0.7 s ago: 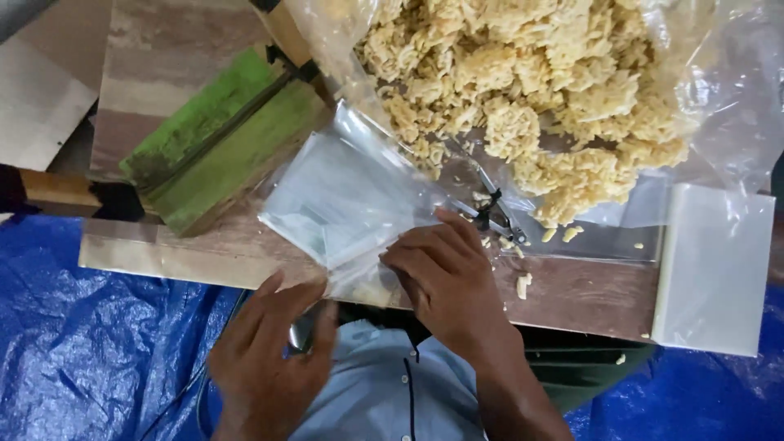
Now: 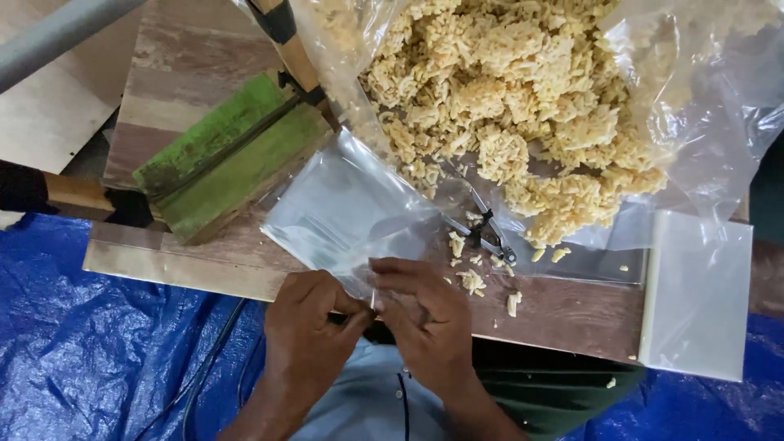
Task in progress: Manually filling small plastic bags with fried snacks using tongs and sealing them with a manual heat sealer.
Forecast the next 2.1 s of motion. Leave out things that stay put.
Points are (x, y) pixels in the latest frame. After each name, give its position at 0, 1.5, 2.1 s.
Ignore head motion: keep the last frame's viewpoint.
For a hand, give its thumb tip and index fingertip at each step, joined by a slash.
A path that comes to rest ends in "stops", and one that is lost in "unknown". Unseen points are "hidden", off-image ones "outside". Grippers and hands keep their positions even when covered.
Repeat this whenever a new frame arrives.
metal tongs with black grip: (478, 224) (496, 202) (578, 137)
small clear plastic bag: (380, 247) (362, 246) (392, 254)
left hand: (362, 299)/(345, 318) (303, 248)/(294, 229) (361, 273)/(370, 232)
right hand: (375, 296)/(373, 276) (498, 238)/(512, 184) (585, 173)/(608, 136)

